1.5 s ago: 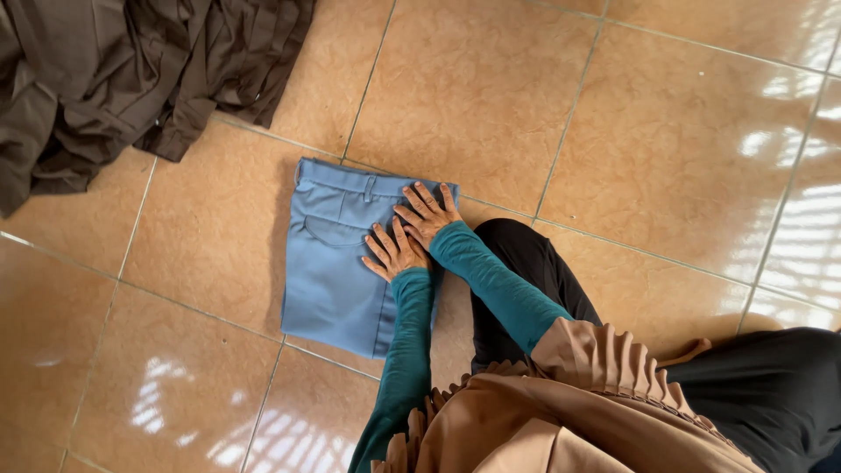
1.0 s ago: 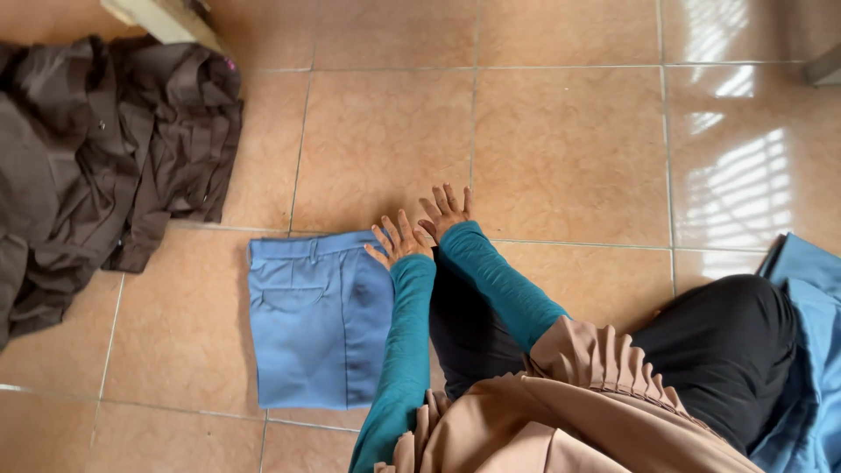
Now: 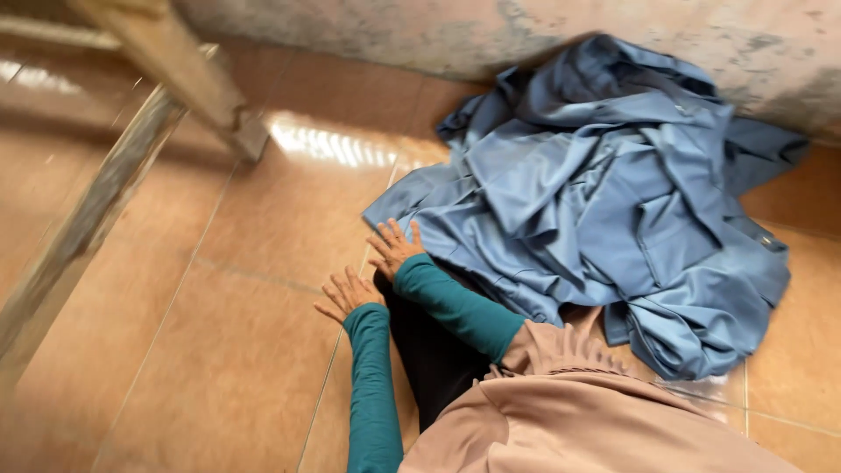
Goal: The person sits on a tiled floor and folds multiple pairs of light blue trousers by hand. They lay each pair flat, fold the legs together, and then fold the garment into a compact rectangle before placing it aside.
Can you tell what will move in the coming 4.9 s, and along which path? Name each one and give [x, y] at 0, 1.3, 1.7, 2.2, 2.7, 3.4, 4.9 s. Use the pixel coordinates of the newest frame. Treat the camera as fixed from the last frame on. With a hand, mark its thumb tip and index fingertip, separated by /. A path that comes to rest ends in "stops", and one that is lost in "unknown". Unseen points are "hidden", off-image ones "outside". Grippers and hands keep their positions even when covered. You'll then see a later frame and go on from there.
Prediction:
light blue trousers: hidden [550, 143] [541, 132] [501, 155] [507, 207] [488, 218] [442, 227]
left hand: [364, 281]/[348, 266] [463, 209]/[464, 193] [516, 192]/[517, 158] [454, 204]/[444, 188] [351, 318]/[336, 307] [354, 316]/[332, 322] [311, 328]/[300, 322]
right hand: [369, 260]/[369, 238] [579, 180]/[591, 153] [527, 183]/[527, 176] [563, 125]/[579, 100] [370, 234]/[352, 215] [377, 223]/[370, 219] [369, 278]/[373, 285]

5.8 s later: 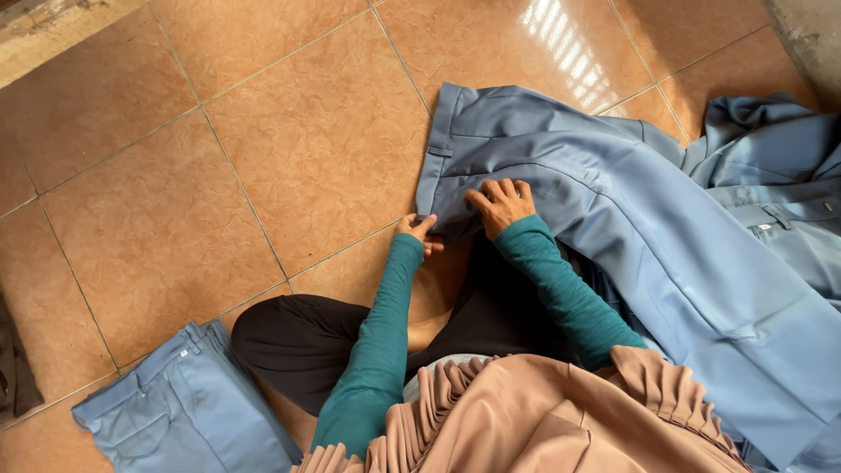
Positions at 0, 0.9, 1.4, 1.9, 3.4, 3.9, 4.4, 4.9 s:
light blue trousers: [618, 217] [611, 221] [454, 197] [415, 200] [286, 229] [294, 220] [298, 214] [296, 223]
left hand: [433, 214]/[417, 213] [414, 169]/[401, 183] [261, 247]/[267, 262] [340, 216]/[362, 223] [211, 279]/[176, 280] [371, 255]/[365, 228] [295, 233]/[296, 209] [331, 258]/[332, 238]
right hand: [483, 206]/[469, 191] [475, 205]/[463, 186] [418, 229]/[412, 221] [406, 241]/[389, 220] [460, 220]/[438, 178] [456, 170]/[476, 144] [448, 127]/[452, 123] [472, 169]/[476, 160]

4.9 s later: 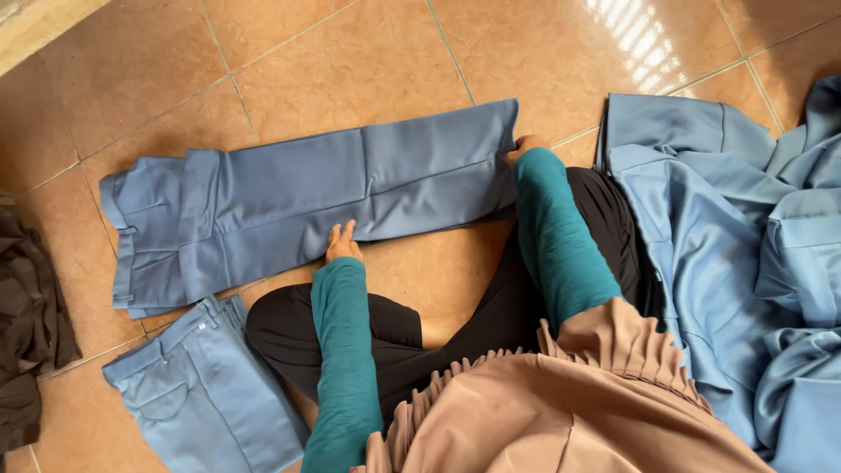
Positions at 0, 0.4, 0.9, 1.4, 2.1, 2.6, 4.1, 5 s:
light blue trousers: [315, 204] [319, 203] [329, 200] [379, 180] [367, 169] [350, 187] [415, 153] [396, 159]
left hand: [350, 242]/[352, 221] [364, 247]/[369, 234] [361, 234]/[355, 220] [446, 200]/[436, 177] [391, 162]/[409, 160] [363, 199]/[334, 182] [437, 172]/[445, 162] [368, 189]/[347, 169]
right hand: [506, 155]/[512, 145] [504, 158]/[534, 146] [478, 130]/[491, 116] [560, 80]/[564, 74] [416, 145]/[408, 109] [489, 112]/[491, 93] [432, 100]/[444, 57] [374, 176]/[370, 154]

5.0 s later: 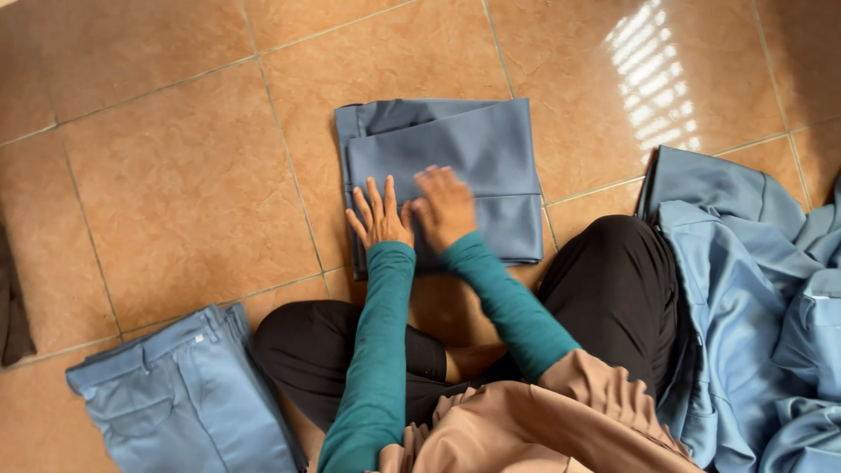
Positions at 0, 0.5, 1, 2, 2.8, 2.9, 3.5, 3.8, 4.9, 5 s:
light blue trousers: [443, 181] [437, 182] [449, 205] [425, 181] [440, 184] [438, 186] [426, 182] [418, 178] [434, 180] [435, 182]
left hand: [404, 207]/[385, 183] [386, 212]/[360, 195] [399, 245]/[362, 236] [435, 223]/[429, 215] [358, 238]/[357, 230] [361, 239]/[358, 231] [352, 237]/[359, 252] [366, 243]/[366, 257] [349, 234]/[351, 236] [353, 238]/[354, 240]
right hand: [421, 199]/[420, 175] [500, 166]/[507, 140] [494, 277]/[496, 210] [473, 241]/[494, 215] [488, 180]/[485, 162] [456, 152]/[451, 139] [363, 95]/[374, 85] [379, 52]/[389, 58] [522, 223]/[527, 209] [517, 245]/[523, 235]

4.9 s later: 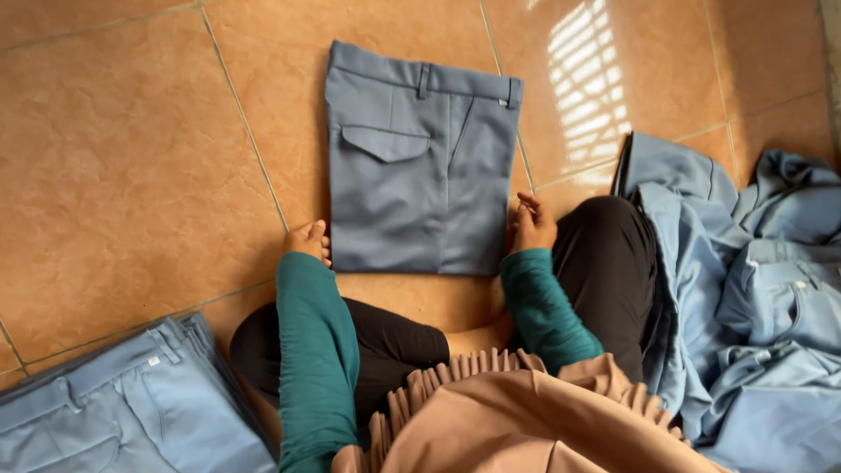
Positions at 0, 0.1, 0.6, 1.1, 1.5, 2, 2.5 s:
light blue trousers: [420, 164] [421, 167] [417, 168] [415, 166] [421, 178] [403, 221] [150, 410]
left hand: [323, 225]/[324, 227] [329, 230]/[329, 232] [328, 233]/[329, 236] [350, 251]/[329, 243] [446, 262]/[405, 276] [404, 322]/[367, 300] outside
right hand: [514, 209]/[519, 195] [506, 232]/[512, 221] [494, 264]/[502, 261] [477, 260]/[490, 261] [464, 279]/[475, 285] [506, 176]/[498, 180] [116, 326]/[93, 271]

